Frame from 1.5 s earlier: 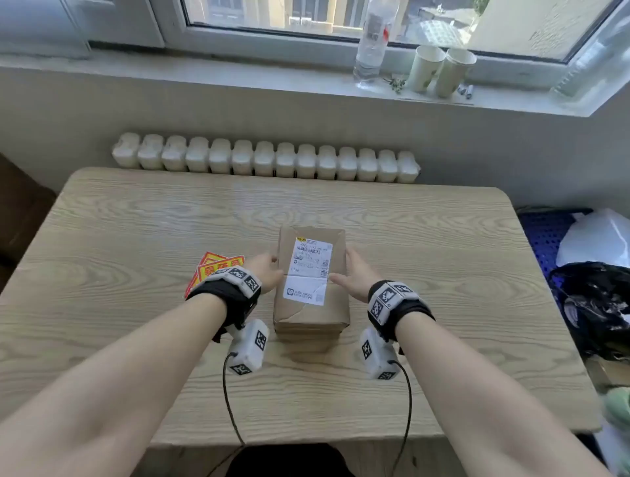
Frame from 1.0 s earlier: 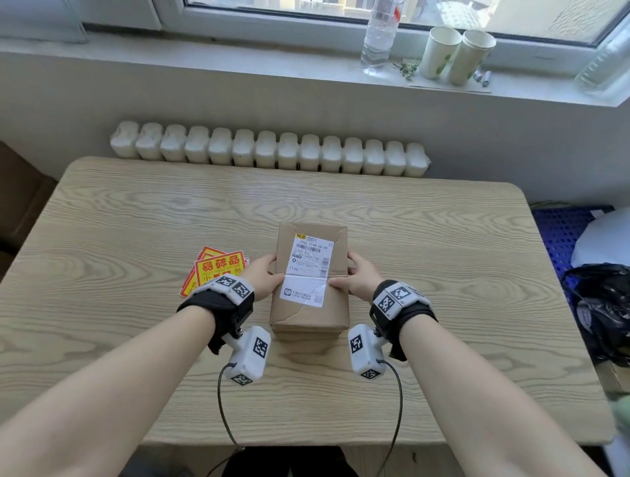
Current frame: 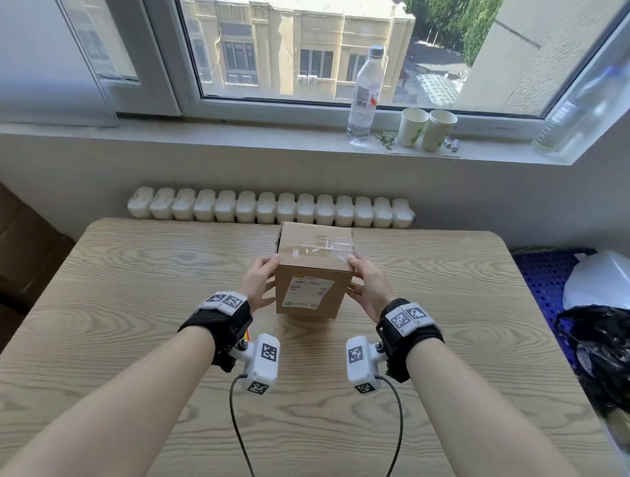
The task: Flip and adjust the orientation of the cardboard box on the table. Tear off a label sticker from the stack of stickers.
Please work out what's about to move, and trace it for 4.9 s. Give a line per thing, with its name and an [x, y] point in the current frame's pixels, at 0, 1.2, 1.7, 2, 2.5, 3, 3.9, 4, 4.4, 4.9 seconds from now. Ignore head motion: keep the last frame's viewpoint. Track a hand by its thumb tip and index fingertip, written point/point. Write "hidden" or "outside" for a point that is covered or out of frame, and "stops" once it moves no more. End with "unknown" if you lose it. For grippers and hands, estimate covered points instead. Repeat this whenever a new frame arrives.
yellow and red fragile sticker: [222, 323] [222, 323] [222, 323] [218, 326] [221, 330] [222, 333] [206, 321] [204, 317] [210, 295] [216, 275]
left hand: [277, 256]/[281, 262] [220, 293]/[227, 276] [182, 336]/[193, 322] [181, 350]/[198, 326] [192, 352]/[200, 336] [196, 348]/[202, 336] [183, 318]/[186, 318] [176, 305]/[178, 317] [194, 278]/[191, 289] [213, 265]/[210, 273]
right hand: [349, 258]/[342, 255] [286, 276]/[282, 256] [228, 327]/[227, 308] [221, 342]/[228, 310] [216, 352]/[230, 316] [216, 361]/[232, 321] [226, 327]/[217, 314] [224, 318]/[215, 307] [226, 290]/[211, 278] [217, 277]/[216, 268]

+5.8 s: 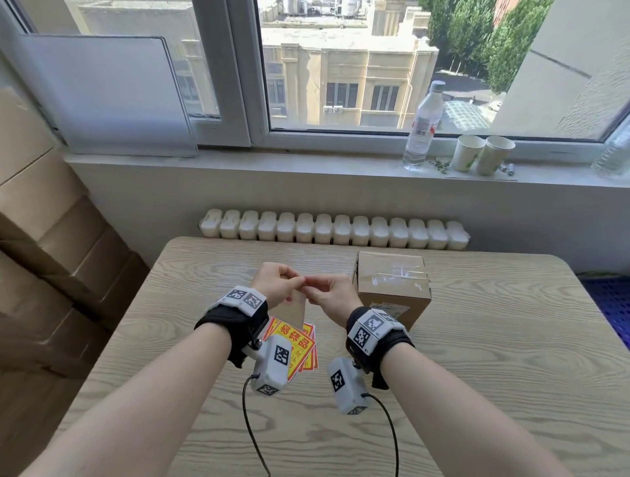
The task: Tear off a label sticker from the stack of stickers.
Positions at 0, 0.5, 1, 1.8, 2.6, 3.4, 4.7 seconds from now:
yellow and red fragile sticker: [291, 308] [293, 309] [294, 308] [301, 291] [306, 269] [322, 252] [321, 259]
white sticker backing paper: [289, 310] [292, 311] [293, 311] [298, 295] [296, 272] [279, 257] [260, 290]
left hand: [303, 276]/[301, 280] [307, 277]/[307, 281] [306, 276]/[309, 281] [297, 283]/[299, 289] [289, 268]/[291, 274] [254, 258]/[255, 260] [240, 294]/[246, 294]
right hand: [301, 286]/[295, 277] [306, 287]/[304, 281] [309, 281]/[306, 281] [312, 276]/[310, 280] [321, 259]/[317, 264] [352, 245]/[346, 248] [348, 248]/[342, 250]

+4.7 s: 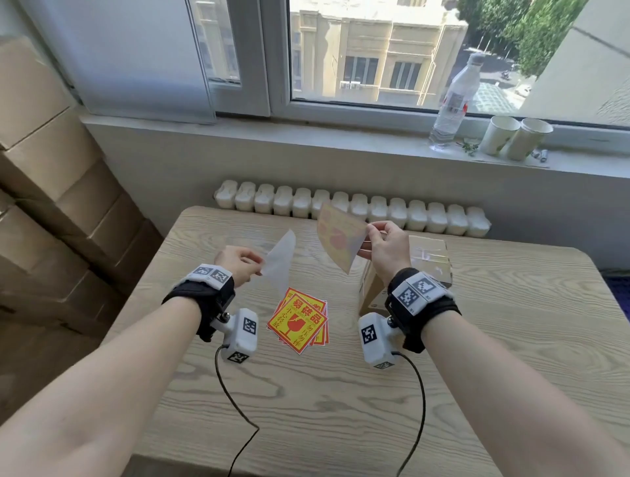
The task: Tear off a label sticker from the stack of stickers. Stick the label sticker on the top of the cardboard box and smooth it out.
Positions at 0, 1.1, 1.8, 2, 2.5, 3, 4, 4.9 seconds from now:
yellow and red fragile sticker: [342, 236] [327, 264] [337, 211] [351, 205] [384, 205] [412, 217] [414, 250] [414, 252]
white sticker backing paper: [279, 263] [294, 328] stops
left hand: [257, 266]/[263, 266] [311, 259]/[310, 267] [325, 206]/[324, 217] [329, 196]/[328, 203] [361, 204]/[360, 205] [390, 216]/[384, 217] [398, 256]/[381, 249] [394, 258]/[380, 252]
right hand: [371, 226]/[365, 228] [347, 252]/[343, 256] [326, 221]/[332, 224] [342, 215]/[352, 215] [403, 215]/[403, 221] [434, 224]/[435, 230] [434, 251]/[436, 255] [433, 252]/[437, 259]

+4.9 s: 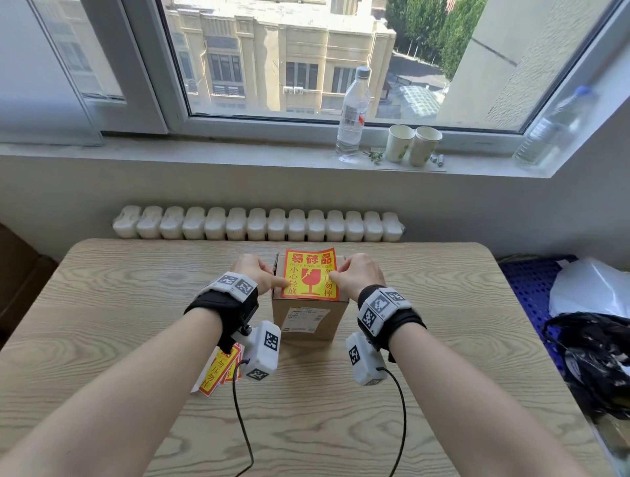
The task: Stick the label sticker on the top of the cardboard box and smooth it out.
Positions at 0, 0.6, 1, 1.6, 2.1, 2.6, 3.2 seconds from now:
left hand: [291, 282]/[272, 279] [308, 268]/[305, 244] [306, 271]/[294, 246] [302, 266]/[296, 251] [306, 269]/[299, 245] [301, 309]/[300, 273] [293, 310]/[290, 278]
right hand: [330, 271]/[336, 277] [313, 268]/[317, 245] [318, 270]/[325, 248] [307, 266]/[307, 252] [311, 267]/[315, 244] [308, 302]/[307, 271] [320, 308]/[322, 276]

